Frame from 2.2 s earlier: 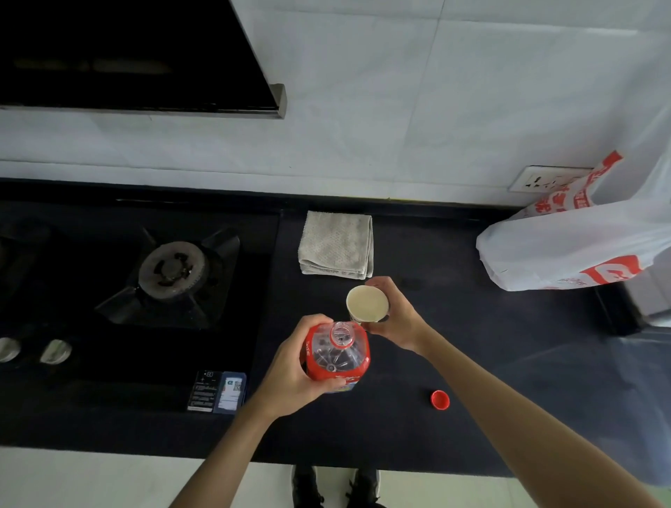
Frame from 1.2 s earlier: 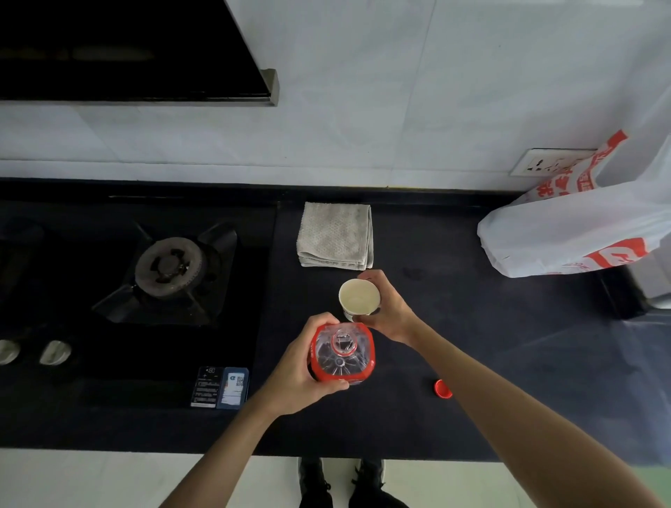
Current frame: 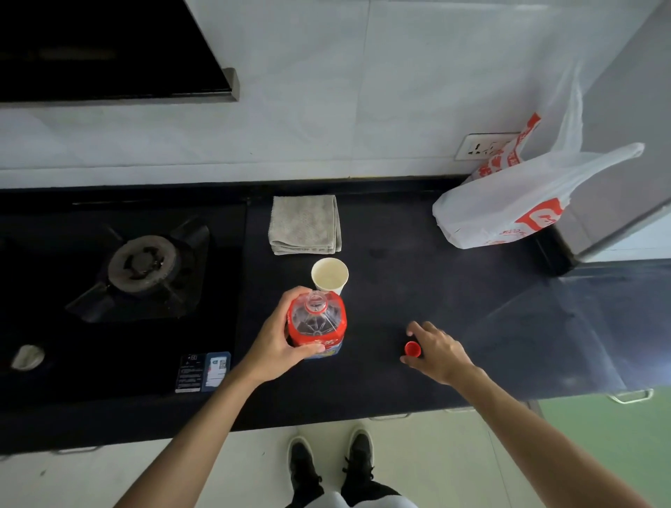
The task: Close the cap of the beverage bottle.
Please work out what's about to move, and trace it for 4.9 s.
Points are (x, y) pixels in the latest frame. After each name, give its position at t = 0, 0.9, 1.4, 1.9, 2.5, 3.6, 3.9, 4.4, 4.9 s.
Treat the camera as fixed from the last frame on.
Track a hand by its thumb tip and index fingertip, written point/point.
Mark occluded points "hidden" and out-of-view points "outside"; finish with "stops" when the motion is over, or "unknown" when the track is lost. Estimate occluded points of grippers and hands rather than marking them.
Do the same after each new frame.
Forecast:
red bottle cap: (413, 349) (326, 288) (310, 303) (310, 302) (309, 297) (305, 301) stops
right hand: (401, 356)/(408, 331) (323, 302)/(332, 292) (314, 312)/(300, 296) (317, 307)/(301, 300) (297, 302)/(318, 284) (289, 303)/(303, 279) (298, 312)/(287, 287) (303, 312)/(299, 296) (298, 301)/(303, 266)

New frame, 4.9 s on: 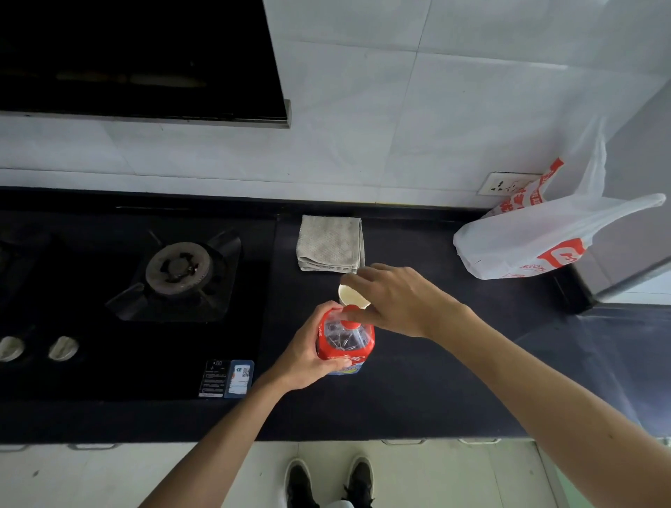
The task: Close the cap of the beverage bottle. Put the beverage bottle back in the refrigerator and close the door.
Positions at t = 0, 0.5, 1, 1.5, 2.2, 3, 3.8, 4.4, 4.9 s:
red-labeled iced tea bottle: (345, 340) (344, 341) (345, 342) (344, 344) (346, 343) (346, 341) outside hidden hidden
red bottle cap: (350, 316) (352, 316) (350, 319) (352, 322) (355, 318) (339, 301) hidden hidden hidden
left hand: (352, 361)/(343, 306) (351, 361)/(342, 306) (353, 362)/(341, 307) (355, 362)/(345, 306) (355, 361)/(348, 308) (340, 367)/(314, 322) unknown
right hand: (339, 314)/(341, 282) (341, 325)/(345, 303) (349, 320)/(334, 303) (344, 332)/(339, 306) (343, 327)/(359, 309) (345, 362)/(344, 299) unknown

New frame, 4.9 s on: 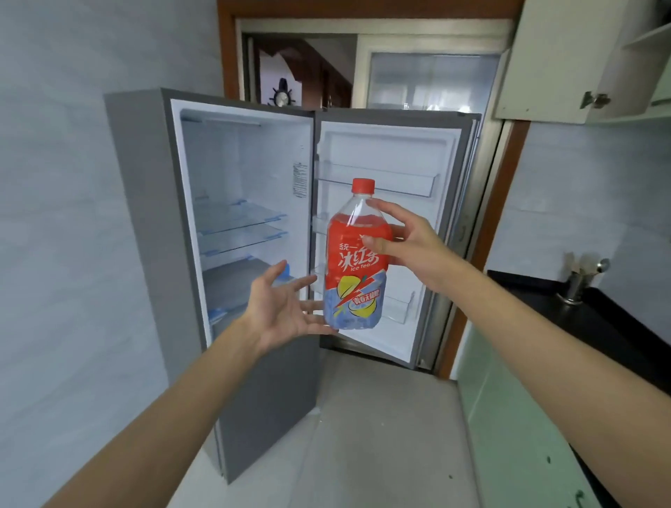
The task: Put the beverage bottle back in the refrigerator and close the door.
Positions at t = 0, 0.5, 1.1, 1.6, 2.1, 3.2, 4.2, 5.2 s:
red-labeled iced tea bottle: (358, 262) (314, 219) (293, 206) (261, 195) (244, 187) (215, 191) stops
red bottle cap: (363, 185) (316, 158) (294, 157) (259, 152) (241, 148) (211, 161) stops
left hand: (292, 261)/(319, 278) (261, 229)/(288, 249) (249, 219)/(271, 235) (223, 206)/(242, 219) (210, 199)/(227, 209) (198, 204)/(206, 205) (217, 202)/(218, 202) (252, 260)/(238, 247)
right hand: (364, 242)/(367, 205) (319, 199)/(318, 173) (296, 187)/(294, 168) (263, 179)/(261, 162) (244, 172)/(243, 157) (216, 182)/(213, 168) (224, 191)/(223, 179) (276, 258)/(271, 245)

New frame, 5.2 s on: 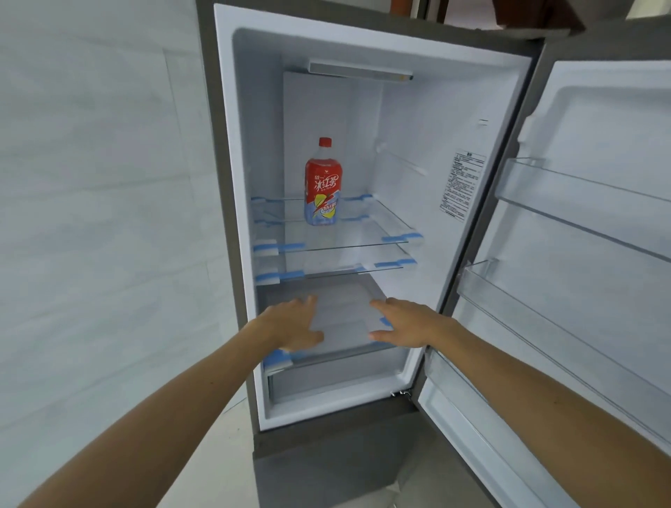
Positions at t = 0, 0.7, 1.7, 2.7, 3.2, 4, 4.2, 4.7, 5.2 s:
gray upper refrigerator door: (571, 283) (571, 283) (571, 283) (571, 283) (571, 283) (625, 322) (641, 330) (598, 405) (502, 341)
left hand: (322, 332)/(312, 295) (396, 458)/(363, 401) outside/(371, 505) outside outside outside outside unknown
right hand: (370, 334)/(372, 299) (449, 466)/(435, 405) outside/(505, 507) outside outside outside unknown

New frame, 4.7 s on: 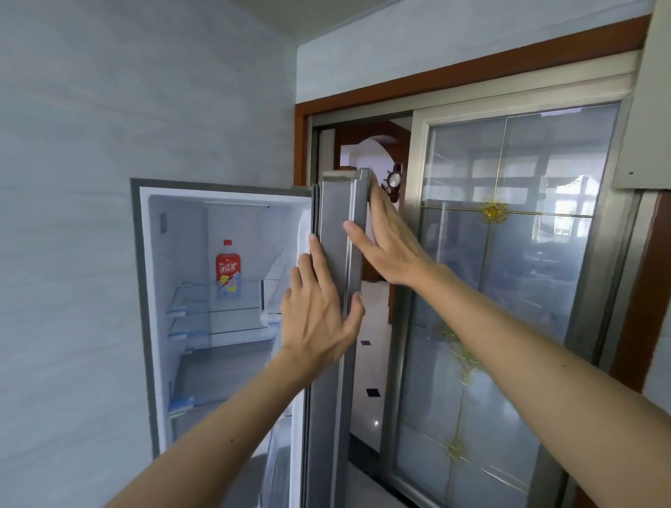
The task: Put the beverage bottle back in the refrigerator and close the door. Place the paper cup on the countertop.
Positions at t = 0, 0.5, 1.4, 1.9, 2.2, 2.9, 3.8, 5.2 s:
gray upper refrigerator door: (325, 367) (255, 331) (217, 314) (231, 279) (234, 272) (226, 265) (220, 277) hidden
left hand: (359, 288)/(310, 236) (238, 283)/(194, 240) (152, 274)/(126, 246) (145, 267)/(115, 239) (146, 261)/(116, 233) (144, 265)/(126, 234) (82, 303)/(60, 271) unknown
right hand: (342, 218)/(366, 169) (210, 215)/(244, 170) (141, 218)/(144, 182) (142, 221)/(136, 191) (138, 223)/(134, 193) (135, 221)/(136, 192) (107, 271)/(108, 241) unknown

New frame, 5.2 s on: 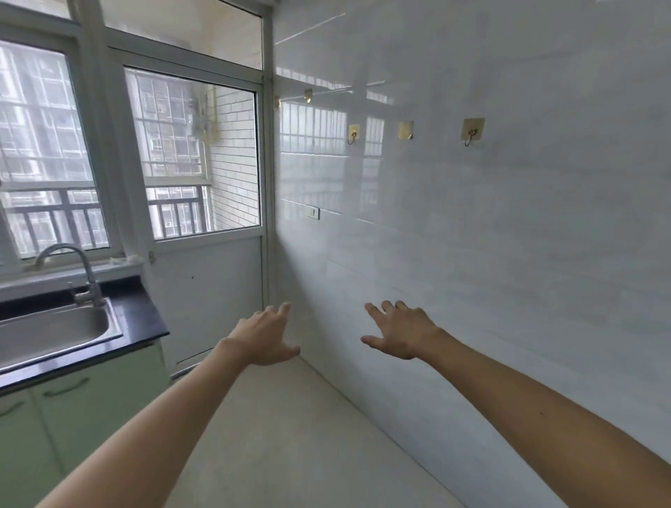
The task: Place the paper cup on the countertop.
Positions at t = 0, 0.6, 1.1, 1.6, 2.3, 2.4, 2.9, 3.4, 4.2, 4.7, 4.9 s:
left hand: (299, 345)/(287, 300) (205, 314)/(185, 285) (22, 372)/outside outside unknown
right hand: (362, 334)/(368, 301) (251, 292)/(252, 266) (98, 324)/(84, 296) outside unknown

